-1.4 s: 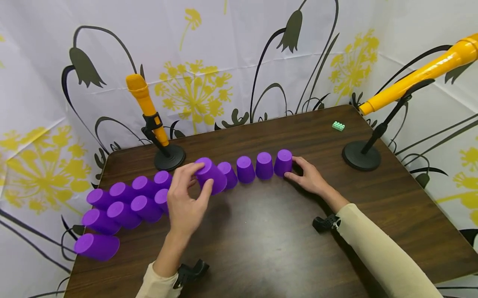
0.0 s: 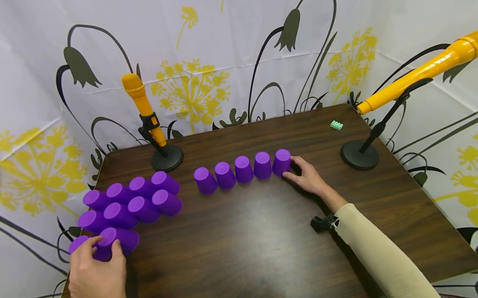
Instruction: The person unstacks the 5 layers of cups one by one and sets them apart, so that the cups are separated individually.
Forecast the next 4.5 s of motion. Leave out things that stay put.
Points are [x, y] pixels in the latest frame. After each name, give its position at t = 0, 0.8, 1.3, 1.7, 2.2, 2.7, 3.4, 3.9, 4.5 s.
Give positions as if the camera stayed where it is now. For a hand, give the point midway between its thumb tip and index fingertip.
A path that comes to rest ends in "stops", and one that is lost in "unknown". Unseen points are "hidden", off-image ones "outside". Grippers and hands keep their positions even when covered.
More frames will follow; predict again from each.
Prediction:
purple plastic cup: [205, 180] [205, 180] [208, 181] [196, 208] [144, 232] [145, 231] [147, 228] stops
purple plastic cup: [225, 175] [225, 175] [225, 175] [225, 175] [225, 175] [225, 175] [225, 175] [226, 174] [218, 192]
left hand: [102, 236] [196, 179] [201, 174] [186, 200] [134, 224] [134, 223] [190, 188] [218, 173] [209, 188]

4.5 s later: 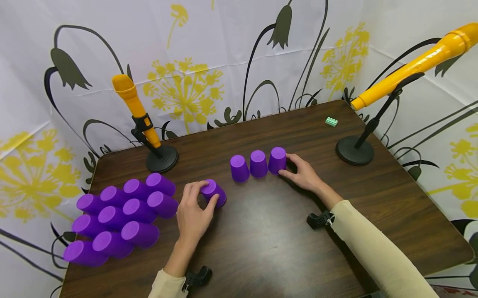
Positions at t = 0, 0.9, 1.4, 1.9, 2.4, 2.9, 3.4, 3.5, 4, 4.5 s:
purple plastic cup: [214, 192] [164, 224] [164, 224] [160, 226] stops
purple plastic cup: [240, 168] [240, 168] [240, 168] [240, 168] [240, 168] [209, 187] [192, 193] stops
left hand: [204, 188] [155, 220] [156, 215] [218, 185] [232, 164] [201, 180] [183, 187] [182, 187] [202, 174] [244, 163]

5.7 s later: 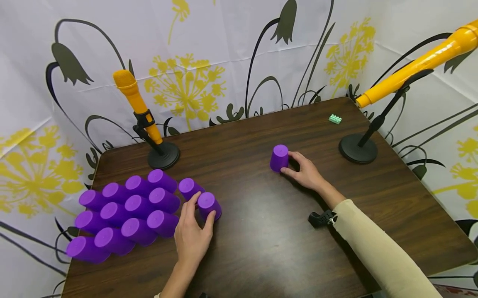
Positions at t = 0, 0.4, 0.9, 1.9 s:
purple plastic cup: [209, 206] [197, 212] [195, 213] hidden
left hand: [201, 201] [188, 208] [184, 208] unknown

